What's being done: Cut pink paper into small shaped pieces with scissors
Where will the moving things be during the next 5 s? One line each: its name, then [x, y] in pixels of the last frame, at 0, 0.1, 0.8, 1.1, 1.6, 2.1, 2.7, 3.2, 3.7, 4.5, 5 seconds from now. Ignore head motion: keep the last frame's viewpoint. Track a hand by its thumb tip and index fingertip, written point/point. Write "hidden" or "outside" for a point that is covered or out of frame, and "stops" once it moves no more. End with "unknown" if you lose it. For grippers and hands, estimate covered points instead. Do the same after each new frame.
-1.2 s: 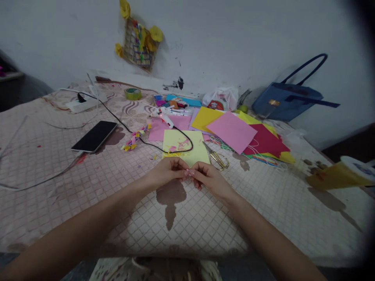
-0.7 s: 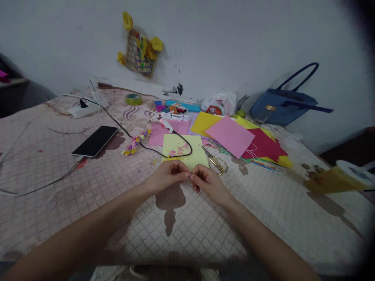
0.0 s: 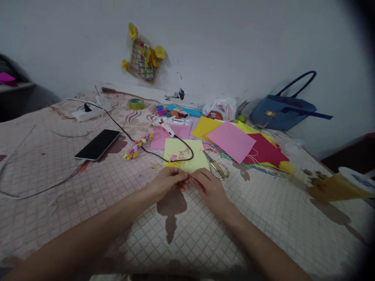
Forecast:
gold-handled scissors: [214, 165] [214, 165] [214, 165] [214, 165] [214, 165] [214, 165] [219, 170] [207, 171] [208, 173] [208, 173] [196, 170]
small pink paper piece: [189, 175] [190, 176] [190, 180] [191, 179] [187, 178] [179, 166] [181, 170] [186, 174] [186, 175] [181, 171] [185, 175]
left hand: [191, 175]/[190, 182] [191, 176]/[190, 180] [191, 176]/[188, 182] [192, 175]/[189, 182] [190, 173]/[186, 178] [181, 165]/[181, 163] [183, 169]/[181, 172] [186, 173]/[184, 175] [187, 173]/[186, 179] [182, 166]/[181, 172] [185, 171]/[183, 177]
right hand: [195, 181]/[189, 182] [194, 181]/[189, 177] [195, 177]/[194, 184] [195, 178]/[194, 182] [207, 167]/[207, 171] [213, 166]/[218, 165] [223, 159]/[222, 164] [190, 176]/[190, 178] [187, 177]/[191, 184] [214, 176]/[216, 177] [187, 176]/[189, 179]

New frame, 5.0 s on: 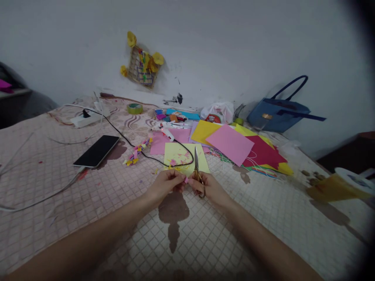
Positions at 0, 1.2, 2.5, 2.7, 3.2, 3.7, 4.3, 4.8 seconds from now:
gold-handled scissors: [198, 175] [199, 174] [199, 174] [197, 178] [191, 190] stops
small pink paper piece: [186, 180] [189, 180] [184, 173] [180, 169] [176, 165] stops
left hand: [187, 176]/[185, 182] [190, 182]/[190, 185] [183, 174]/[185, 177] [179, 171]/[182, 171] [176, 167]/[178, 166] stops
right hand: [189, 181]/[191, 184] [192, 180]/[194, 186] [198, 175]/[191, 185] [203, 175]/[190, 192] [201, 181]/[188, 211] stops

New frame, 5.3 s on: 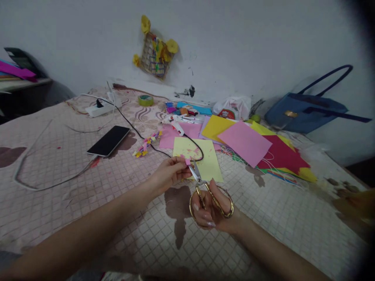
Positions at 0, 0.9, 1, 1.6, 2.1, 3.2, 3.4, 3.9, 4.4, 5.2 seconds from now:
gold-handled scissors: [202, 187] [201, 189] [201, 189] [201, 189] [200, 190] [204, 187] [208, 185] [207, 185] [207, 185] [218, 184]
right hand: [209, 180]/[199, 207] [205, 186]/[194, 207] [203, 187]/[194, 207] [203, 187]/[200, 208] [201, 189]/[197, 208] [211, 182]/[203, 209] [214, 177]/[213, 207] [215, 178]/[216, 208] [214, 179]/[215, 208] [208, 188]/[208, 199]

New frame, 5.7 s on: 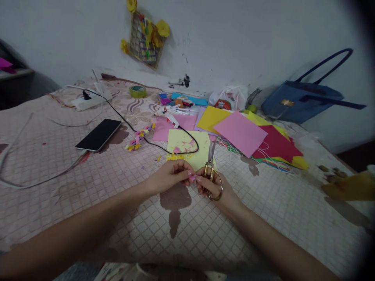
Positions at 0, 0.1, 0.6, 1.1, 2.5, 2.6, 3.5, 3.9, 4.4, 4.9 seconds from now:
gold-handled scissors: [209, 168] [210, 168] [212, 168] [212, 168] [211, 168] [211, 168] [198, 180] [195, 180] stops
small pink paper piece: [192, 178] [195, 178] [194, 177] [194, 175] [195, 175] [192, 171] [185, 159] stops
left hand: [194, 174]/[194, 178] [196, 178]/[195, 177] [196, 180]/[196, 175] [195, 175]/[194, 175] [195, 175]/[193, 176] [192, 170]/[191, 171] [184, 161]/[185, 157] [185, 157]/[187, 160] [185, 161]/[185, 160] [187, 161]/[187, 161]
right hand: [197, 176]/[196, 179] [198, 177]/[196, 178] [198, 178]/[197, 179] [198, 178]/[197, 179] [197, 177]/[197, 180] [200, 175]/[197, 181] [204, 171]/[196, 201] [202, 175]/[190, 201] [199, 176]/[189, 200] [198, 178]/[191, 201]

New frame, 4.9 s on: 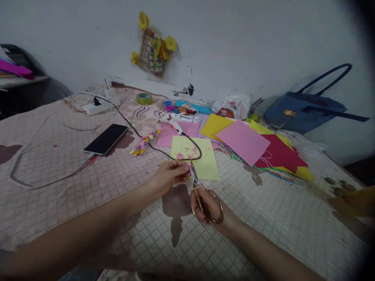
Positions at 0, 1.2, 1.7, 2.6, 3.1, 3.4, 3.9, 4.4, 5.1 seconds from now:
gold-handled scissors: [197, 187] [199, 187] [199, 187] [199, 188] [198, 188] [198, 188] [210, 174] stops
small pink paper piece: [189, 166] [189, 167] [188, 166] [188, 169] [187, 170] [187, 170] [190, 174] [196, 178] [197, 178]
right hand: [201, 185]/[193, 208] [204, 182]/[195, 207] [204, 182]/[199, 210] [202, 185]/[195, 209] [202, 187]/[198, 209] [201, 187]/[200, 210] [198, 184]/[199, 181] stops

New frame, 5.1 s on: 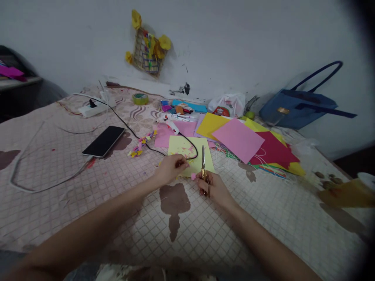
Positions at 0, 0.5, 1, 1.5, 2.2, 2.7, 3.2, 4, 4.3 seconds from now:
gold-handled scissors: [203, 172] [207, 170] [197, 182] [193, 186] [193, 186] [194, 184] stops
small pink paper piece: [193, 176] [195, 178] [183, 165] [179, 162] stops
left hand: [189, 166]/[188, 169] [197, 175]/[196, 180] [183, 164]/[183, 165] [178, 160]/[181, 162] [179, 160]/[180, 162] [181, 161]/[182, 164] [181, 163]/[182, 159] stops
right hand: [195, 179]/[196, 181] [197, 179]/[198, 181] [207, 176]/[191, 203] [203, 179]/[190, 207] [202, 179]/[189, 208] [202, 178]/[191, 204] stops

